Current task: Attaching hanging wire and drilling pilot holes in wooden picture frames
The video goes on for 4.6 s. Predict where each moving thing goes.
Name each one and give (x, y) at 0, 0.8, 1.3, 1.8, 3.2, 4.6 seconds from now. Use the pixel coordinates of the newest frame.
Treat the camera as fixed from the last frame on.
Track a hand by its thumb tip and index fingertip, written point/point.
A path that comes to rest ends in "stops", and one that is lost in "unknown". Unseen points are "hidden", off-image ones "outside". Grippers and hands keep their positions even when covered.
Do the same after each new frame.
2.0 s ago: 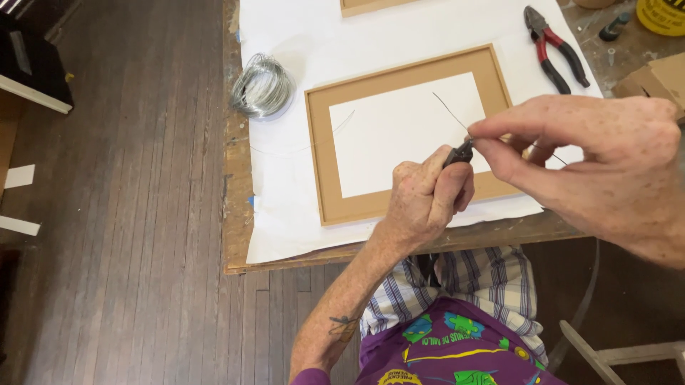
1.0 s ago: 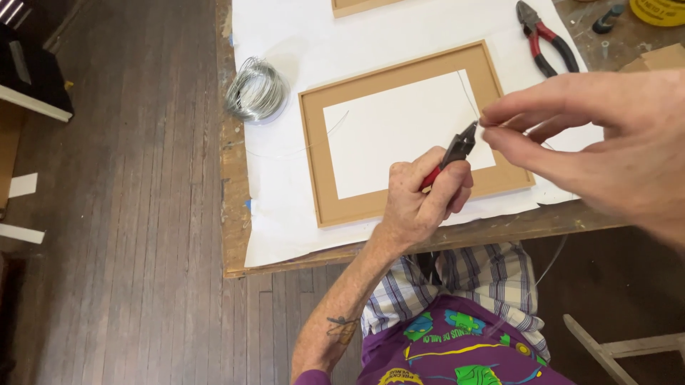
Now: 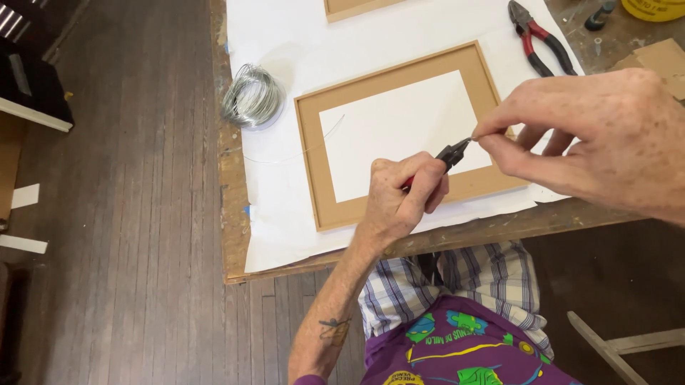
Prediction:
left hand: (437, 162)/(436, 202) (443, 165)/(444, 195) (440, 165)/(446, 200) (447, 170)/(453, 201) (440, 169)/(444, 207) (446, 170)/(450, 210)
right hand: (483, 139)/(483, 138) (483, 146)/(479, 151) (468, 151)/(469, 134) (484, 138)/(484, 150) (474, 170)/(473, 138) (494, 166)/(492, 140)

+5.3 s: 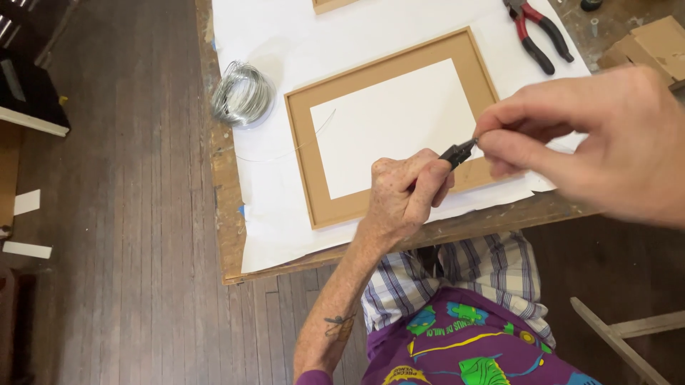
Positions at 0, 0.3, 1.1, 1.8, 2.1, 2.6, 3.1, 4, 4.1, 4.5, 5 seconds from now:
small red-handled round-nose pliers: (447, 161) (442, 158) (448, 163) (446, 157) (449, 156) (441, 155) (443, 162) (445, 182) (444, 181) (441, 177) (443, 174)
cut length of silver wire: (476, 140) (469, 133) (473, 137) (472, 129) (480, 138) (467, 128) (466, 138) (467, 166) (465, 163) (460, 156) (462, 149)
left hand: (441, 161)/(444, 196) (434, 161)/(436, 202) (440, 164)/(444, 204) (438, 158)/(442, 199) (438, 158)/(433, 206) (433, 156)/(445, 199) (438, 164)/(446, 197) (438, 182)/(440, 220) (438, 186)/(447, 219) (434, 180)/(446, 218) (436, 180)/(449, 216)
right hand: (486, 139)/(478, 138) (471, 156)/(469, 137) (479, 136)/(481, 130) (479, 134)/(479, 118) (486, 141)/(483, 160) (467, 144)/(474, 117) (461, 129)/(473, 157) (471, 168)/(468, 190) (472, 173)/(467, 177) (460, 166)/(461, 148) (463, 152)/(476, 135)

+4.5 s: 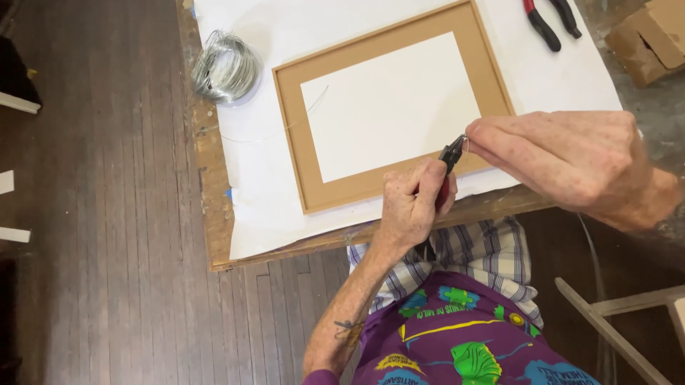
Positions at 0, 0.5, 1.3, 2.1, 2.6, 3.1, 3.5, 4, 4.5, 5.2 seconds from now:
small red-handled round-nose pliers: (446, 161) (447, 159) (453, 156) (485, 177) (515, 152) (515, 145) (491, 146) (493, 145) (487, 150) (494, 165)
cut length of silver wire: (468, 139) (471, 131) (472, 133) (471, 116) (444, 97) (439, 101) (437, 92) (416, 107) (441, 92) (449, 101)
left hand: (439, 164)/(449, 204) (441, 165)/(452, 202) (442, 158)/(452, 189) (446, 157)/(445, 159) (447, 139)/(448, 144) (455, 145)/(458, 144) (461, 151)/(460, 146) (460, 156)/(454, 136) (459, 153)/(454, 130) (464, 164)/(455, 139)
right hand: (468, 149)/(471, 130) (472, 135)/(487, 116) (480, 140)/(471, 152) (465, 190)/(479, 213) (499, 170)/(470, 168) (481, 160)/(478, 151) (466, 164)/(471, 149) (468, 169)/(476, 159) (462, 175)/(484, 184) (458, 180)/(445, 152)

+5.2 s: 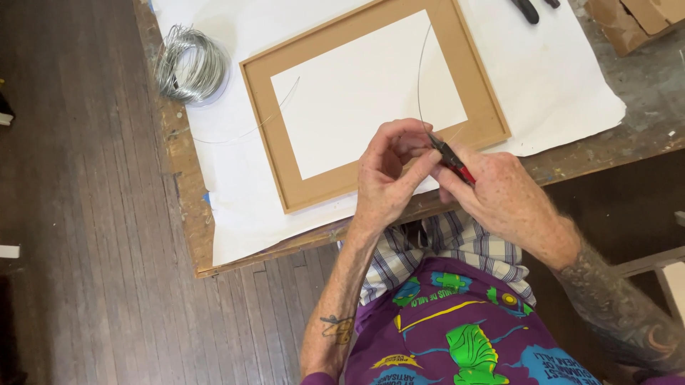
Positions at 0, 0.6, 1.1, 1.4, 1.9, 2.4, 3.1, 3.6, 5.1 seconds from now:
small red-handled round-nose pliers: (455, 165) (467, 163) (515, 117) (536, 136) (639, 63) (654, 74) (622, 95) stops
cut length of silver wire: (418, 91) (396, 74) (412, 86) (379, 69) (403, 70) (368, 41) (390, 35) (446, 98) (524, 92)
large red-and-black cutting pliers: (535, 5) (535, 5) (535, 5) (535, 5) (535, 5) (535, 5) outside (499, 42) (509, 94)
left hand: (437, 156)/(427, 131) (420, 127)/(426, 113) (445, 150)/(441, 127) (431, 148)/(432, 136) (436, 147)/(434, 132) (403, 130)/(404, 119) (403, 116)/(408, 94) (442, 133)/(435, 117) (453, 113)/(452, 115)
right hand: (434, 171)/(421, 143) (445, 167)/(469, 197) (460, 137)/(458, 130) (454, 145)/(464, 141) (572, 97)/(578, 98) (613, 92)/(638, 67) outside (447, 65)/(469, 53) (488, 77)/(499, 56)

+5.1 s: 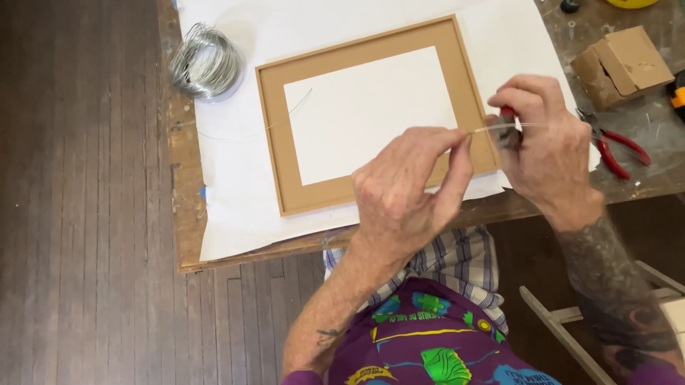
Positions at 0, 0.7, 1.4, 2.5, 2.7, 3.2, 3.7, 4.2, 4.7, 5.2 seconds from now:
cut length of silver wire: (524, 125) (569, 154) (563, 160) (569, 170) (574, 164) (593, 179) (575, 163) (583, 177) (587, 148) (377, 71)
large red-and-black cutting pliers: (510, 126) (503, 108) (485, 123) (486, 128) (485, 130) (509, 146) (489, 135) (483, 137) (481, 141) (526, 72)
left hand: (461, 136)/(461, 138) (465, 161)/(469, 166) (465, 166)/(467, 173) (470, 170)/(470, 176) (470, 170)/(470, 178) (495, 184)/(499, 189) (482, 176)/(487, 171) (473, 178)/(479, 170) (470, 176)/(473, 166) (282, 137)/(282, 144)
right hand: (487, 112)/(498, 96) (474, 87)/(497, 67) (464, 99)/(474, 82) (458, 109)/(469, 90) (458, 109)/(466, 94) (475, 115)/(480, 122) (460, 108)/(463, 109) (450, 122)/(456, 111) (441, 119)/(452, 118) (499, 34)/(537, 38)

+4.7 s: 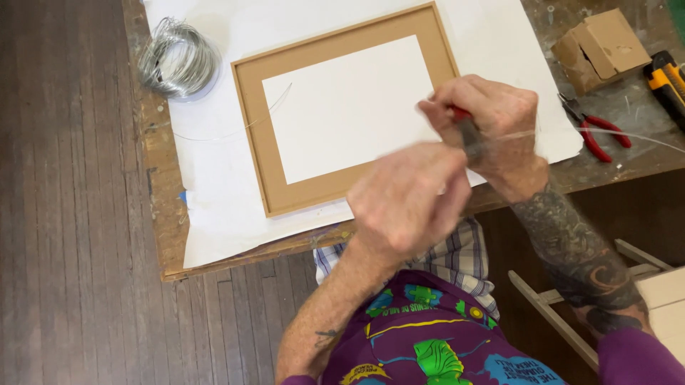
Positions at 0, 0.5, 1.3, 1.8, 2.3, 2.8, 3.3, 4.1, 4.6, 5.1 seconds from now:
cut length of silver wire: (573, 130) (337, 73) (365, 179) (499, 93) stops
large red-and-black cutting pliers: (466, 128) (506, 56) (508, 8) stops
small cardboard box of screws: (600, 50) (600, 50) (600, 50) (600, 50) (620, 33) (603, 40) (591, 44) (589, 43) (599, 44) (602, 47)
left hand: (456, 165)/(459, 154) (260, 134)/(259, 141) (261, 161)/(261, 158) (406, 125)/(399, 106) (582, 58)/(574, 42) (571, 9)/(562, 21) outside (562, 12)/outside (578, 48)/(578, 35) (570, 60)/(577, 51)
right hand: (424, 107)/(435, 105) (478, 17)/(516, 20) (426, 168)/(398, 165) (589, 68)/(638, 19) (627, 32)/(622, 33) (605, 44)/(611, 44) (590, 66)/(579, 30) (590, 40)/(588, 41) (598, 42)/(586, 44) (621, 25)/(630, 23)

